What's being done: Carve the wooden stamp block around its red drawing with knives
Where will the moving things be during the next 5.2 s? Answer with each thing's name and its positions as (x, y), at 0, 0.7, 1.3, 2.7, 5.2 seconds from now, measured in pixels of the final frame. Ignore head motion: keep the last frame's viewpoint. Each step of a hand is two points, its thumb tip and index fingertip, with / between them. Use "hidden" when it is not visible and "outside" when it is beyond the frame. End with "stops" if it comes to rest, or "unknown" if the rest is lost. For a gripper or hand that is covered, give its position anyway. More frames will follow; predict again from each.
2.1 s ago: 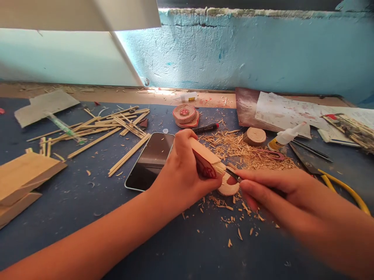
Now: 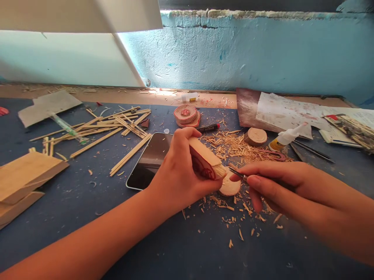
slim carving knife with reddish handle: (241, 175) (256, 183) (255, 187) (248, 182) hidden
left hand: (212, 174)/(201, 136) (212, 174)/(199, 140) (211, 174)/(200, 140) (213, 175)/(206, 142) (221, 174)/(198, 139)
right hand: (242, 177)/(244, 202) (238, 182)/(243, 207) (240, 186)/(236, 203) (234, 182)/(243, 211) unknown

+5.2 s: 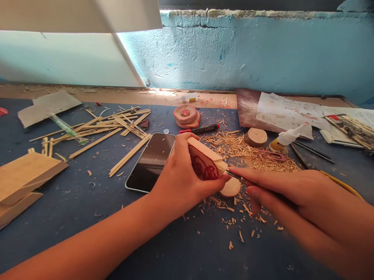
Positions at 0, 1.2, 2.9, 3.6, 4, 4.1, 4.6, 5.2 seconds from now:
wooden stamp block with red drawing: (206, 161) (208, 173) hidden (209, 175) stops
slim carving knife with reddish handle: hidden (253, 172) (263, 191) (263, 191) hidden hidden hidden hidden
left hand: (222, 175)/(198, 140) (215, 194)/(213, 146) (257, 201)/(258, 172) (220, 199)/(219, 166) (221, 200)/(218, 158) (223, 200)/(219, 156) (223, 196)/(221, 163) (227, 196)/(221, 168)

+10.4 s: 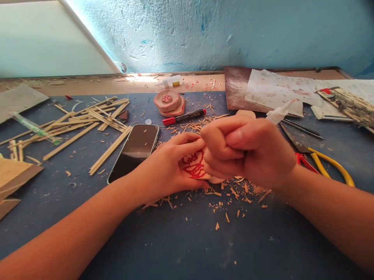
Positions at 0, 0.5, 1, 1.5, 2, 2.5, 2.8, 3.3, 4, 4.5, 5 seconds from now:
left hand: (205, 183)/(209, 161) (204, 182)/(211, 151) (208, 180)/(215, 159) (206, 183)/(211, 152) (208, 183)/(213, 150) unknown
right hand: (216, 142)/(249, 149) (252, 139)/(282, 140) (204, 141)/(259, 166) (222, 88)/(251, 129) unknown

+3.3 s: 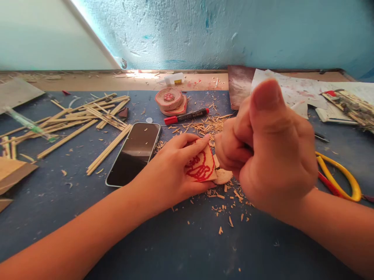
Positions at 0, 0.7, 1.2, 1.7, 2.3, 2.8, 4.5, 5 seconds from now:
wooden stamp block with red drawing: (200, 164) (202, 167) (200, 165) (200, 165) (202, 166) (195, 162) (184, 168) (205, 165)
wooden-handled carving knife: hidden hidden (220, 172) hidden hidden hidden (213, 175) (212, 171)
left hand: (213, 181)/(215, 152) (215, 177)/(214, 162) (210, 183)/(216, 156) (213, 182)/(210, 163) (214, 182)/(217, 160) (217, 188)/(213, 139) unknown
right hand: (245, 75)/(252, 156) (205, 89)/(224, 147) (222, 72)/(256, 143) unknown

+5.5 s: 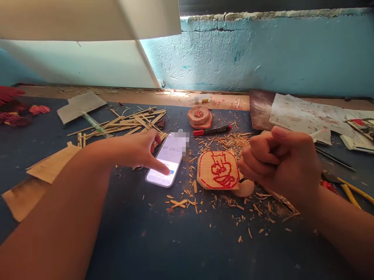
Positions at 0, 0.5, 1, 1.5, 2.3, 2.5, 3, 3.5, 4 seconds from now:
right hand: (268, 126)/(279, 162) (271, 121)/(278, 160) (266, 127)/(278, 165) (269, 127)/(280, 165) (267, 122)/(279, 162) (266, 124)/(279, 162) (270, 125)/(281, 163) (265, 125)/(278, 163) (270, 125)/(277, 170)

